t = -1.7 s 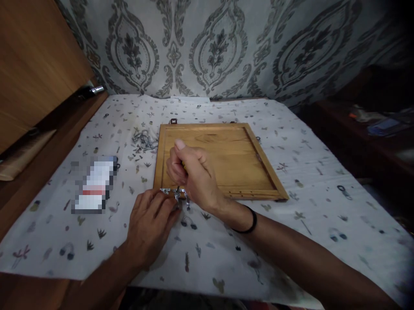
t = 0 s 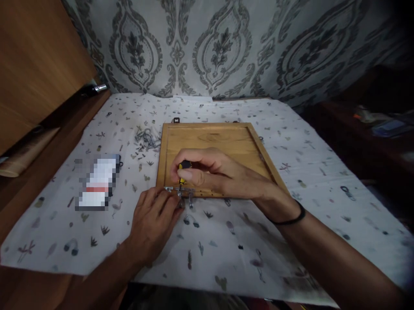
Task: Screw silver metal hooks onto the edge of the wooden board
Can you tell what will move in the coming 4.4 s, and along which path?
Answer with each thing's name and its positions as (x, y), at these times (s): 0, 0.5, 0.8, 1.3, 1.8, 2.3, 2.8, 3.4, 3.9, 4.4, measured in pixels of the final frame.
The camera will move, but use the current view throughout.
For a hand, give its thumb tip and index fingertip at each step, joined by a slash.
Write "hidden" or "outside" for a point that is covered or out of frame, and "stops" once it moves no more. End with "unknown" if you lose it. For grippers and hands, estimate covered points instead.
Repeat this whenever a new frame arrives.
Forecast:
right hand: (175, 171)/(175, 182) (175, 180)/(177, 180) (171, 174)/(175, 180) (168, 148)/(184, 177) (158, 165)/(182, 179) (169, 156)/(163, 149) (158, 145)/(156, 161) (152, 147)/(153, 165) (167, 133)/(162, 147) (177, 128)/(168, 144)

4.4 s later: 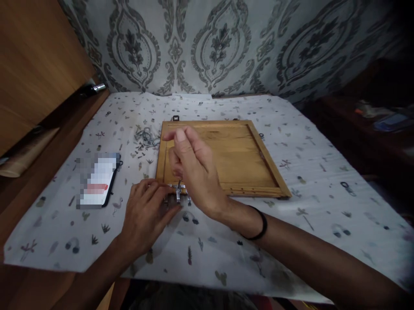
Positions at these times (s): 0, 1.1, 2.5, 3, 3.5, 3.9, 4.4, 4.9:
yellow and black screwdriver: (180, 178) (178, 177) (232, 206) (237, 207) (237, 208) (236, 208) (244, 216) (257, 232)
silver metal hook: hidden hidden hidden hidden hidden (142, 136) (192, 161) (209, 192)
left hand: (177, 201)/(174, 193) (175, 203)/(180, 199) (151, 150)/(147, 142) (148, 148)/(144, 141) unknown
right hand: (174, 125)/(166, 142) (171, 153)/(175, 170) (230, 166)/(226, 179) (233, 165)/(228, 178) (235, 166)/(231, 179) (235, 165)/(229, 177) (233, 172)/(218, 176) (218, 205)/(218, 203)

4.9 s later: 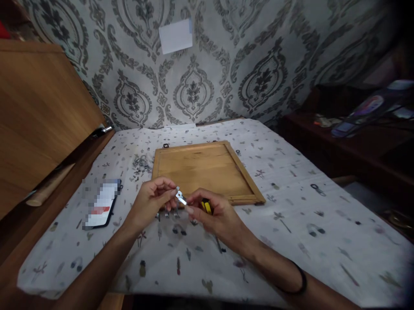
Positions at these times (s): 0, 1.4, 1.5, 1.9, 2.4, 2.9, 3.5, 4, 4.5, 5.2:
yellow and black screwdriver: (213, 224) (215, 201) (217, 201) (215, 202) (217, 203) (215, 202) (215, 203) (215, 204) (216, 203) (214, 208)
silver metal hook: (181, 198) (187, 207) (187, 207) (186, 204) (187, 207) (188, 206) stops
left hand: (180, 190)/(177, 191) (186, 199)/(185, 202) (185, 200)/(184, 202) (183, 199)/(184, 202) (183, 204)/(187, 209) (180, 211)/(186, 201) (180, 208)/(184, 201) stops
right hand: (184, 206)/(187, 206) (186, 220)/(190, 211) (185, 220)/(192, 212) (189, 214)/(189, 218) (189, 217)/(187, 222) (191, 216)/(188, 223) (190, 219)/(187, 223) (190, 218)/(188, 223) (190, 217)/(187, 221) (191, 213)/(186, 220)

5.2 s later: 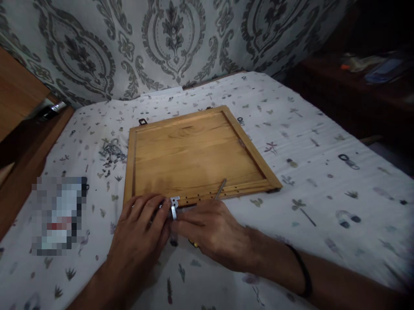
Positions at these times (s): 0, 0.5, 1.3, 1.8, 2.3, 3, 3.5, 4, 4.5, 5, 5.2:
small screw: hidden hidden hidden hidden (105, 171) (173, 199) (174, 200) (174, 199) (173, 200) hidden hidden
left hand: (166, 216)/(170, 201) (161, 225)/(167, 200) (107, 166)/(116, 169) (111, 167)/(117, 169) (116, 165)/(123, 163) (170, 197)/(175, 199) (172, 199)/(175, 203) stops
right hand: (178, 227)/(173, 230) (181, 223)/(172, 231) (185, 219)/(168, 230) (185, 220)/(174, 235) (186, 219)/(175, 233) (183, 221)/(180, 235) (182, 221)/(177, 233) (179, 223)/(177, 234) (181, 220)/(178, 233) stops

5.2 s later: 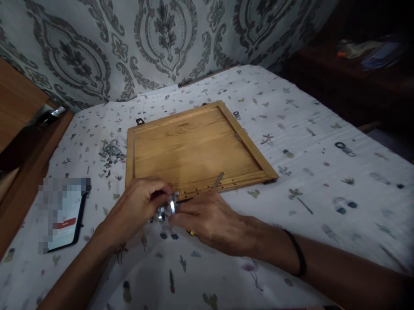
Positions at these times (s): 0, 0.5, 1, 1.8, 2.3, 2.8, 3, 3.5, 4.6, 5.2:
left hand: (169, 193)/(173, 200) (168, 192)/(172, 201) (172, 192)/(175, 201) (170, 195)/(177, 198) (157, 189)/(170, 191) (162, 202)/(178, 200) (159, 198)/(178, 197) (165, 205)/(175, 200) (170, 190)/(169, 197) (170, 191)/(175, 200)

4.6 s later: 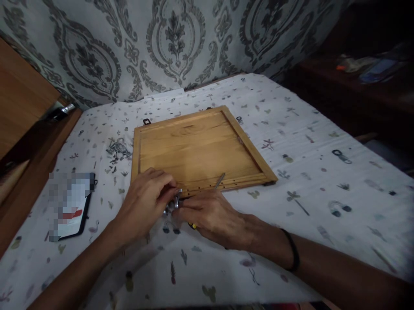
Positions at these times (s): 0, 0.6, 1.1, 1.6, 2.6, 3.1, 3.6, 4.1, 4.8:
small screw: hidden hidden hidden hidden hidden (164, 192) (175, 193) (174, 193) hidden
left hand: (175, 186)/(173, 193) (175, 188)/(178, 196) (168, 199)/(175, 196) (106, 170)/(116, 169) (109, 173)/(115, 173) (161, 190)/(163, 193) (176, 194)/(171, 198) (176, 194)/(172, 199) (179, 194)/(172, 197)
right hand: (184, 208)/(185, 221) (184, 210)/(181, 220) (184, 210)/(178, 219) (183, 209)/(176, 220) (185, 208)/(174, 221) (184, 208)/(180, 221) (185, 208)/(180, 220) (184, 208)/(183, 221) (182, 209)/(183, 221)

